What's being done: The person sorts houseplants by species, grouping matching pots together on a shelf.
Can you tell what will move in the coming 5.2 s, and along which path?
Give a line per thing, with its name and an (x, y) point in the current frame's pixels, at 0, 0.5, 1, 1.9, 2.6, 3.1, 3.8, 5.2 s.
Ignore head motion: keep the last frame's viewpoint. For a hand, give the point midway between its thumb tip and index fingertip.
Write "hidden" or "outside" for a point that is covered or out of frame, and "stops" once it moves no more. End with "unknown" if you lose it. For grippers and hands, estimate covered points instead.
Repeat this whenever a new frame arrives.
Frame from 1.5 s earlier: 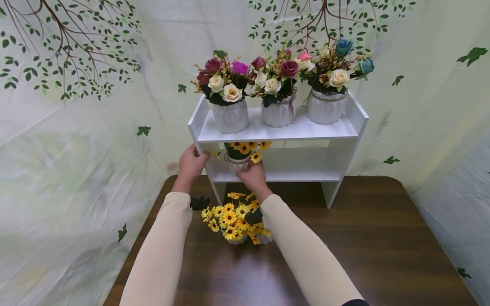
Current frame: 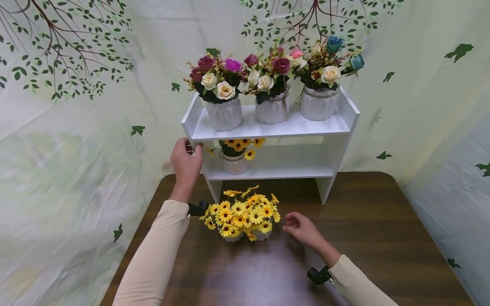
yellow daisies in white pot: (261, 217) (261, 216) (261, 216) (281, 207) (296, 170) (285, 157) (277, 153) (277, 154)
right hand: (278, 222) (257, 220) (248, 219) (271, 212) (285, 175) (276, 157) (274, 148) (279, 199)

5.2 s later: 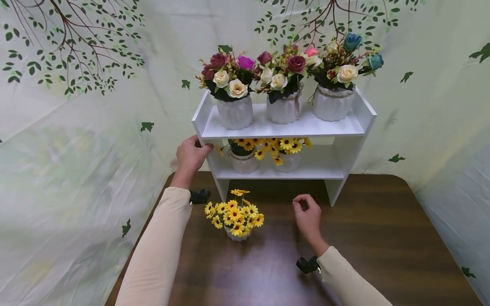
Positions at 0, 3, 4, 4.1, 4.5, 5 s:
yellow daisies in white pot: (236, 219) (330, 207) (338, 159) (338, 159) (334, 158) hidden
right hand: (288, 200) (318, 206) (318, 159) stops

